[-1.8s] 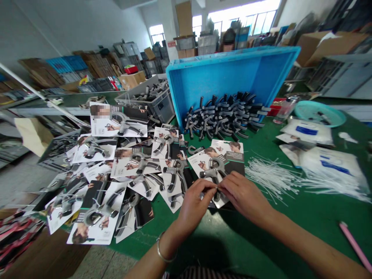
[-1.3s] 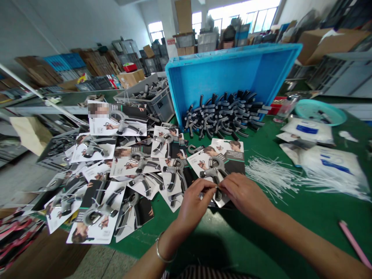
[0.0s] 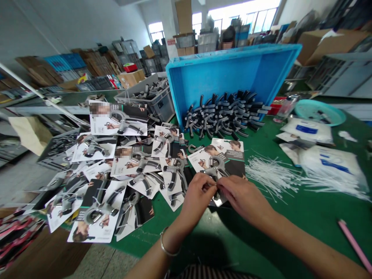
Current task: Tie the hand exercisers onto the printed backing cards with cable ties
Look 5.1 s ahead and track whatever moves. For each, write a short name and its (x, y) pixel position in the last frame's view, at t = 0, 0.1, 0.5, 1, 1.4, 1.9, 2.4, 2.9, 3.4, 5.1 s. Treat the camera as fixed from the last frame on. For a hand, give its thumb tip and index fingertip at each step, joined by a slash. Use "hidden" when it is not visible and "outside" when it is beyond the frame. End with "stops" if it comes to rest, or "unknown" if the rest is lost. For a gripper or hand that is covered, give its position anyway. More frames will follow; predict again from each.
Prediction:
printed backing card: (210, 170) (210, 171) (210, 170) (212, 170) (213, 169) (213, 169) (213, 168) (215, 168) (217, 169) (125, 128)
white cable tie: (216, 184) (217, 184) (222, 182) (224, 184) (225, 184) (225, 185) (226, 183) (226, 187) hidden hidden
left hand: (215, 186)/(217, 187) (216, 187)/(218, 188) (217, 187)/(220, 189) (221, 187)/(222, 187) (221, 185)/(224, 186) (222, 185)/(222, 185) (226, 185)/(228, 185) (220, 188)/(227, 187) (221, 186)/(227, 183) (139, 128)/(124, 116)
right hand: (222, 187)/(221, 191) (222, 188)/(221, 190) (227, 186)/(223, 185) (226, 186)/(224, 189) (228, 186)/(225, 186) (229, 187)/(227, 189) (229, 186)/(228, 187) (230, 190)/(228, 192) (231, 180)/(230, 179) unknown

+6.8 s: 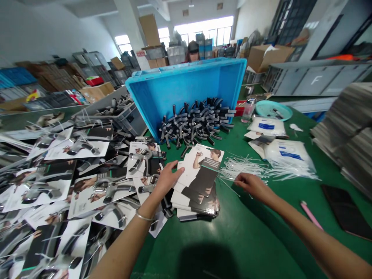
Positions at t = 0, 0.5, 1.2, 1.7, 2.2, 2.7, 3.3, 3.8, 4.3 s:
printed backing card: (199, 173) (178, 178) (181, 184) (186, 185) (187, 192) (157, 194) (156, 193) (160, 188) (166, 184)
white cable tie: (229, 179) (221, 182) (188, 175) (198, 165) (205, 157) (163, 176) (165, 174) (171, 170) (176, 169)
left hand: (185, 169)/(180, 162) (165, 176)/(165, 180) (173, 196)/(171, 190) (172, 181)/(175, 186) (177, 199)/(179, 188) (150, 207)/(153, 198) (146, 193)/(152, 185) unknown
right hand: (236, 182)/(237, 185) (225, 190)/(228, 194) (182, 178)/(186, 180) (194, 169)/(195, 173) (194, 168)/(197, 171) (158, 182)/(163, 181) (162, 176)/(166, 175) (166, 173)/(169, 172) (172, 171)/(173, 170)

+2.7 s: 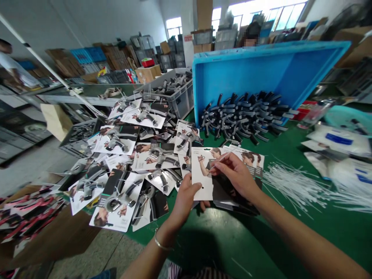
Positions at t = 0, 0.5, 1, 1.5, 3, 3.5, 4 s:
printed backing card: (214, 174) (209, 174) (214, 171) (218, 169) (214, 189) (209, 174) (228, 186)
white cable tie: (222, 160) (220, 159) (226, 157) (233, 158) (222, 169) hidden hidden
left hand: (202, 184)/(200, 177) (197, 171)/(198, 165) unknown
right hand: (217, 164)/(219, 165) (217, 160)/(219, 160) (221, 158)/(221, 158) (229, 158)/(228, 158) (219, 170)/(217, 173) (211, 177)/(210, 174) (232, 216)/(226, 191)

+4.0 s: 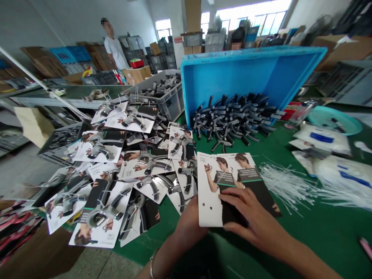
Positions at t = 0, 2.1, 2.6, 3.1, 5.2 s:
printed backing card: (220, 190) (204, 190) (198, 182) (193, 177) (212, 191)
right hand: (225, 223)/(218, 196) (209, 181)/(207, 181) (207, 177)/(204, 179) (202, 175)/(195, 175) (223, 191)/(216, 186)

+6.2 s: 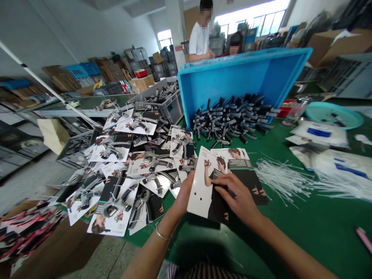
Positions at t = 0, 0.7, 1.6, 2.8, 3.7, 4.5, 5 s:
printed backing card: (209, 186) (218, 190) (235, 172) (220, 176) (220, 176) (218, 177) (202, 172)
white cable tie: hidden hidden hidden (248, 194) (229, 198) (238, 215) (241, 206)
right hand: (218, 187)/(212, 182) (226, 186)/(221, 188) (263, 190)/(261, 190) (258, 188)/(254, 186) (227, 205)/(229, 210) (236, 217)/(239, 220) (241, 208)/(243, 213)

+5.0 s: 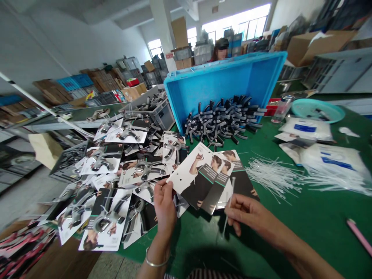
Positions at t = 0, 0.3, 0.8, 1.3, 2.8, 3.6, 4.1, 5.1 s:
printed backing card: (193, 176) (205, 183) (199, 191) (223, 213) (213, 227) (209, 196) (209, 183) (221, 183)
white cable tie: (228, 208) (235, 157) (198, 174) (212, 169) (209, 196) (171, 216) (202, 197) hidden
grey hand exerciser: (214, 143) (214, 143) (214, 143) (214, 143) (214, 143) (214, 143) (207, 146) (222, 167)
left hand: (171, 181)/(170, 179) (173, 173)/(172, 172) (180, 175)/(179, 172) (199, 190)/(197, 183) (195, 199)/(191, 194) (167, 180)/(165, 174) (185, 187)/(182, 186) (208, 167)/(208, 160)
right hand: (228, 209)/(231, 215) (220, 164)/(219, 165) (192, 173)/(190, 175) (203, 179)/(205, 180) (199, 202)/(199, 195) (236, 150)/(230, 147) (203, 149)/(202, 146) (238, 165)/(239, 166)

